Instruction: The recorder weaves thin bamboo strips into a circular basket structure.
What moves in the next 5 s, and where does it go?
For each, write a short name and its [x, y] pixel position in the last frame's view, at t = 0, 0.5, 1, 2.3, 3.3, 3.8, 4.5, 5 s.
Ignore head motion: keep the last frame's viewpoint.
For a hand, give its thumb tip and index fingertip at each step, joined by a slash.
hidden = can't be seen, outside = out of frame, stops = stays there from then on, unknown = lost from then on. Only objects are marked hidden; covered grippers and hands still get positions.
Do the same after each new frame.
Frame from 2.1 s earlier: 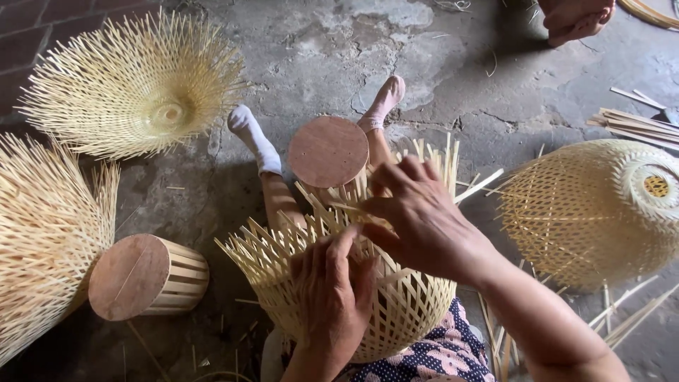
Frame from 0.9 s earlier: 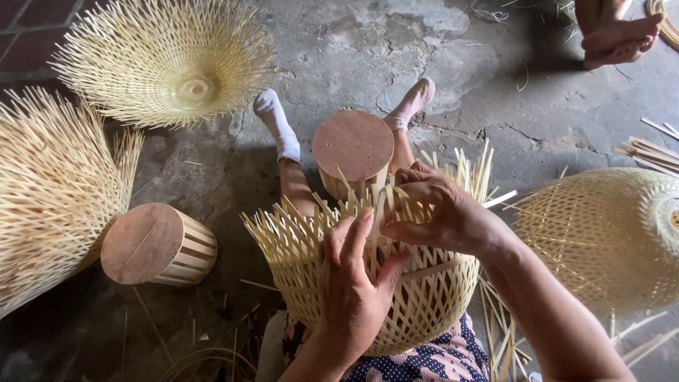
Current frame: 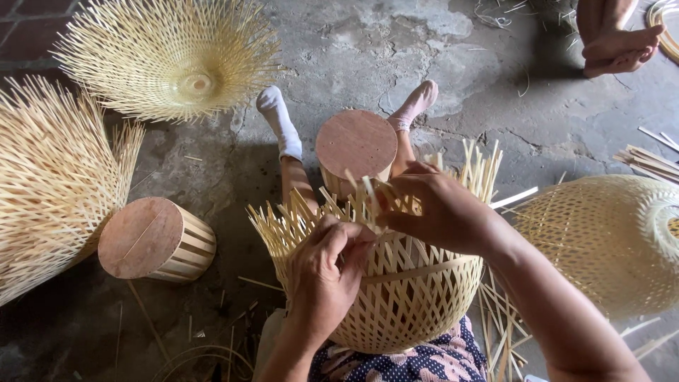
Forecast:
unfinished bamboo basket with band: [382, 265] [376, 265] [376, 269] [376, 259] [390, 247] stops
thin bamboo weaving strip: [509, 199] [495, 200] [499, 203] [457, 208] [471, 205] [482, 210] stops
left hand: [365, 239]/[360, 239] [368, 240]/[356, 233] [363, 244]/[358, 214] [264, 261]/[283, 254] [387, 262]/[359, 229] [400, 231]/[402, 220] [401, 229]/[402, 219] [396, 232]/[397, 219]
right hand: [383, 221]/[385, 203] [386, 223]/[385, 207] [373, 228]/[371, 211] [502, 222]/[470, 206] [475, 204]/[470, 205] [436, 216]/[440, 191] [418, 224]/[428, 201] [398, 219]/[409, 182]

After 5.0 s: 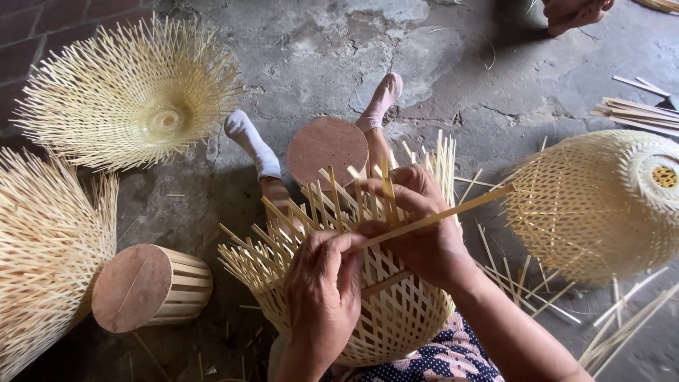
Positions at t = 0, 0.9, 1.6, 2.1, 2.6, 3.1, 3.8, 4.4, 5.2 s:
unfinished bamboo basket with band: [359, 271] [364, 260] [367, 260] [365, 264] [355, 272] [362, 276] [361, 282] stops
left hand: [358, 253]/[355, 242] [356, 251]/[349, 239] [353, 251]/[350, 240] [357, 252]/[351, 243] [366, 255]/[330, 224] [354, 255]/[305, 197] [352, 252]/[334, 244] [316, 245]/[302, 221] [340, 255]/[324, 246]
right hand: [358, 240]/[361, 201] [437, 210]/[456, 178] [367, 222]/[368, 211] [354, 232]/[350, 211] [369, 239]/[369, 226] [364, 252]/[357, 234] [344, 245]/[334, 213] [352, 247]/[342, 240] [349, 256]/[338, 240]

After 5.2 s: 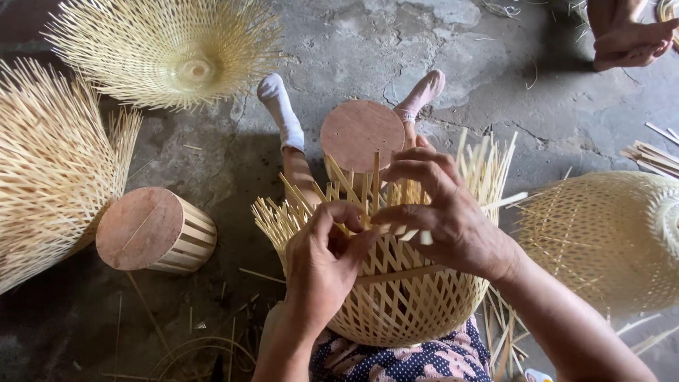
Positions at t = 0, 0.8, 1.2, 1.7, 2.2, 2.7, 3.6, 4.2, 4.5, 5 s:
unfinished bamboo basket with band: [387, 260] [375, 259] [380, 245] [385, 252] stops
thin bamboo weaving strip: hidden [453, 219] [387, 232] [385, 245] [403, 237] [421, 252] [416, 254] [418, 251] [415, 249] [398, 234]
left hand: [371, 229]/[358, 216] [267, 267]/[296, 252] [272, 260]/[275, 251] [384, 288]/[335, 257] [376, 257]/[368, 240] [378, 256]/[372, 250] [379, 254]/[371, 249] [376, 254]/[370, 248] [381, 255]/[370, 250] [367, 245]/[358, 242]
right hand: [381, 231]/[375, 213] [495, 221]/[472, 216] [510, 206]/[493, 190] [427, 229]/[440, 230] [426, 251]/[431, 230] [414, 235]/[420, 212] [398, 246]/[412, 221] [380, 243]/[393, 220] [373, 232]/[385, 219] [424, 228]/[427, 212]

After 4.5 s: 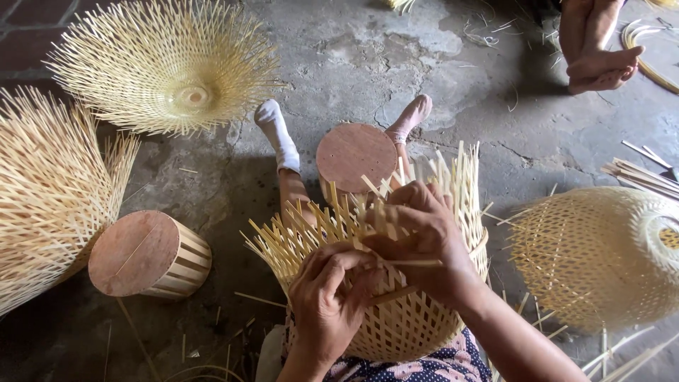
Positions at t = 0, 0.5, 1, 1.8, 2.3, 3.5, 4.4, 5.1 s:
thin bamboo weaving strip: [408, 262] [392, 248] hidden hidden hidden hidden hidden hidden
left hand: [376, 269]/[366, 264] [362, 259]/[354, 256] [355, 263]/[346, 258] [357, 265]/[345, 269] [364, 319]/[336, 295] [373, 272]/[357, 247] [382, 252]/[371, 249] [384, 259]/[369, 250]
right hand: [368, 246]/[379, 234] [417, 242]/[420, 226] [418, 227]/[434, 228] [416, 238]/[437, 236] [423, 233]/[440, 237] [420, 232]/[442, 236] [417, 236]/[429, 221] [382, 242]/[379, 225]

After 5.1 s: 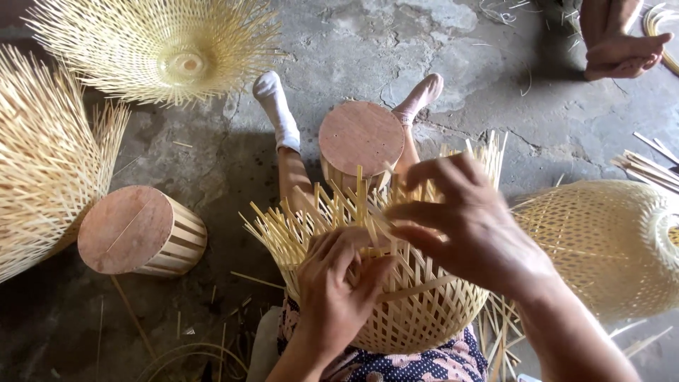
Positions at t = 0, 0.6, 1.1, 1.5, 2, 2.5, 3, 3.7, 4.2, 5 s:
left hand: [391, 253]/[375, 244] [388, 247]/[357, 216] [369, 251]/[362, 247] [372, 249]/[363, 241] [367, 250]/[349, 237] [355, 258]/[335, 242] [271, 284]/[275, 265] [383, 269]/[378, 254] [393, 261]/[386, 256] [396, 258]/[387, 247]
right hand: [390, 236]/[387, 218] [385, 242]/[385, 230] [381, 243]/[379, 218] [375, 244]/[383, 236] [370, 249]/[375, 232] [363, 250]/[363, 207] [505, 197]/[487, 191] [454, 241]/[464, 228] [410, 256]/[421, 221] [427, 280]/[435, 265]

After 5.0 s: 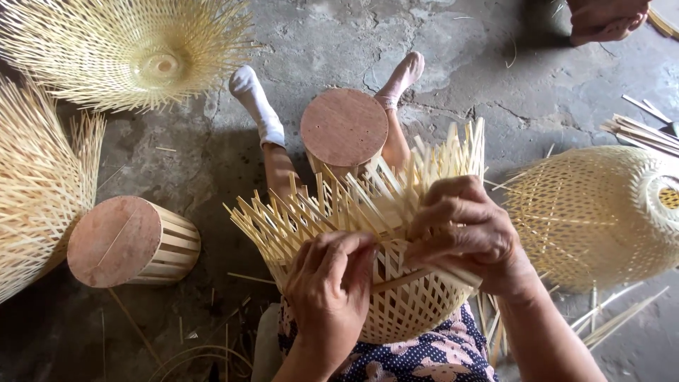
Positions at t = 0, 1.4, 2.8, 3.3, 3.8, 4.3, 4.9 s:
long thin bamboo strip: hidden hidden [614, 326] outside [536, 254] [516, 229] [506, 200]
right hand: [405, 269]/[410, 254] [518, 261]/[517, 258] [602, 334]/[598, 333] [610, 252]/[603, 250] [447, 296]/[441, 277] [492, 230]/[496, 232] [456, 227]/[464, 220]

